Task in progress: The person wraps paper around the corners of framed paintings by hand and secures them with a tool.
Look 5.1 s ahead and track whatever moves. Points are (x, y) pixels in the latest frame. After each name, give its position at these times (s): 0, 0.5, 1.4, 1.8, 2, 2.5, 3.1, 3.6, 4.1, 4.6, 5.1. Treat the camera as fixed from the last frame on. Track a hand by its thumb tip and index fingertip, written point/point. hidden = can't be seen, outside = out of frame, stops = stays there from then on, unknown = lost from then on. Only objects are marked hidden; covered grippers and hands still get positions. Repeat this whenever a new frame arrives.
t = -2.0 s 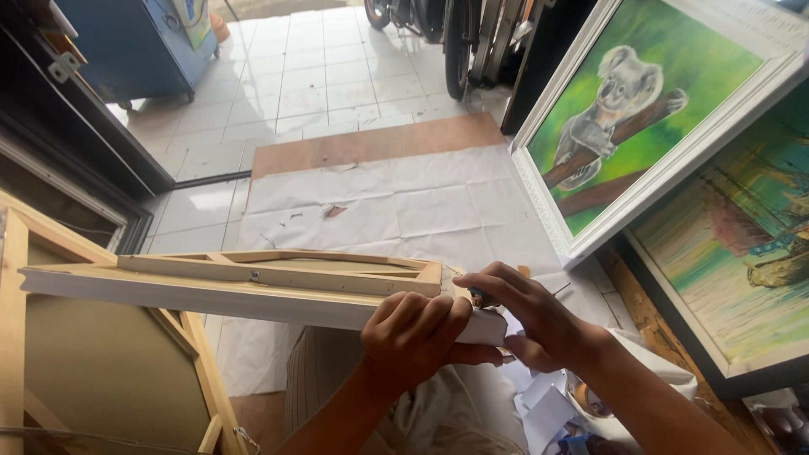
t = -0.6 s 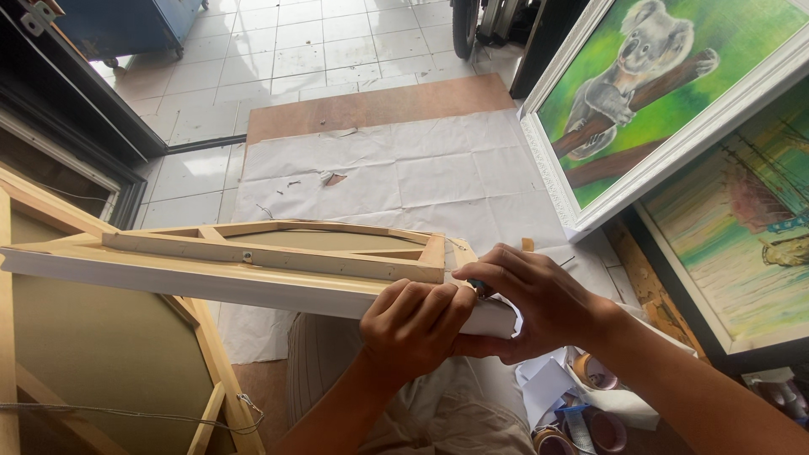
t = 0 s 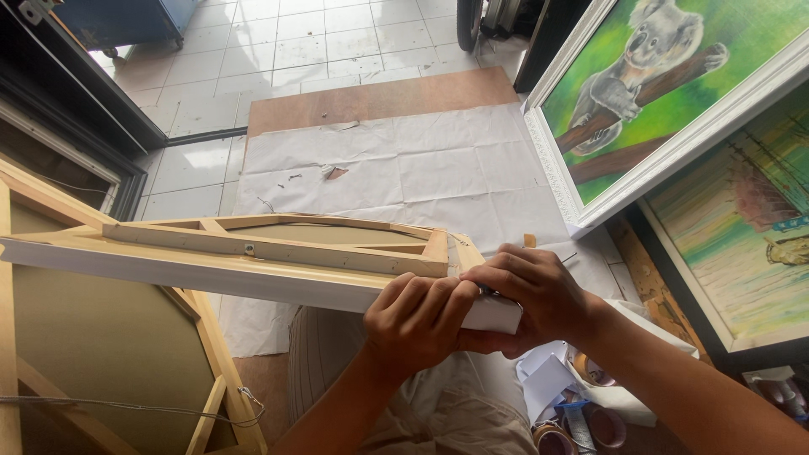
white-framed colorful street painting: (268, 263) (268, 261) (260, 247) (296, 187) (288, 183) (284, 274) (289, 282) (289, 283) (292, 279) (270, 258) (318, 162)
small blue metal stapler: (487, 289) hidden hidden (548, 166) (567, 125) (510, 239) (511, 248) (509, 244) (515, 233) (527, 215) (528, 62)
folded white paper corner: (494, 313) (489, 314) (497, 282) (511, 178) (510, 172) (527, 304) (531, 312) (532, 312) (534, 306) (533, 273) (506, 73)
left hand: (503, 346)/(466, 290) (449, 280)/(459, 281) (517, 305)/(490, 222) (510, 214)/(478, 141) (513, 198)/(486, 147) (529, 325)/(499, 306) (536, 334)/(499, 321) (537, 335)/(501, 320) (535, 327)/(508, 310) (534, 288)/(514, 269) (143, 129)/(92, 164)
right hand: (467, 340)/(467, 279) (470, 344)/(441, 274) (473, 312)/(464, 264) (496, 184)/(498, 161) (527, 136)/(525, 143) (511, 282)/(497, 260) (528, 297)/(506, 275) (524, 295)/(510, 272) (530, 285)/(508, 255) (511, 261)/(490, 244) (511, 83)/(505, 54)

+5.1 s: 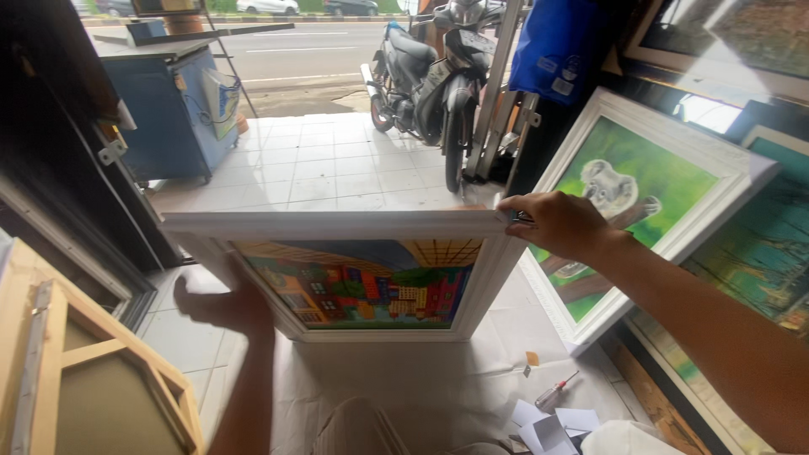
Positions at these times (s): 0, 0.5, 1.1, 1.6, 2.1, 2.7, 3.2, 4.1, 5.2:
white-framed colorful street painting: (360, 281) (380, 274) (430, 242) (358, 285) (351, 290) (352, 289) (367, 287) hidden (343, 297)
small blue metal stapler: (517, 215) (536, 207) (598, 218) (510, 329) (492, 337) (534, 423) hidden hidden (561, 310)
folded white paper corner: (503, 221) (526, 218) (642, 316) hidden hidden hidden hidden hidden hidden
folded white paper corner: hidden hidden hidden hidden hidden hidden hidden (544, 441) (512, 274)
left hand: (232, 253)/(183, 279) (222, 222)/(227, 238) (430, 121)/(407, 124) (471, 236)/(452, 222) (459, 258)/(439, 246) (469, 268)/(434, 239) (470, 265)/(439, 230) unknown
right hand: (507, 227)/(501, 209) (533, 223)/(525, 203) (567, 230)/(578, 206) (487, 332)/(497, 317) (476, 338)/(483, 327) (525, 429)/(520, 421) (526, 433)/(535, 428) outside (534, 297)/(546, 296)

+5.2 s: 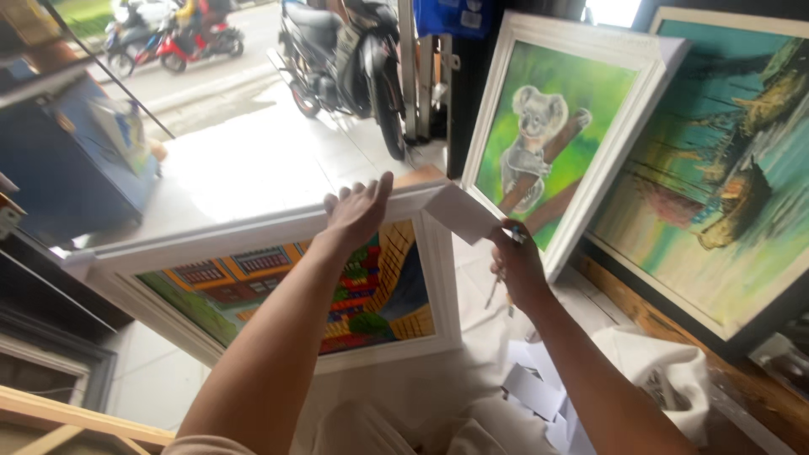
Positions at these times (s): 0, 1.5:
small blue metal stapler: (514, 234) (463, 215)
folded white paper corner: (461, 214) (434, 200)
left hand: (401, 179)/(386, 191) (443, 206)/(427, 190)
right hand: (486, 229)/(498, 225) (438, 217)/(451, 192)

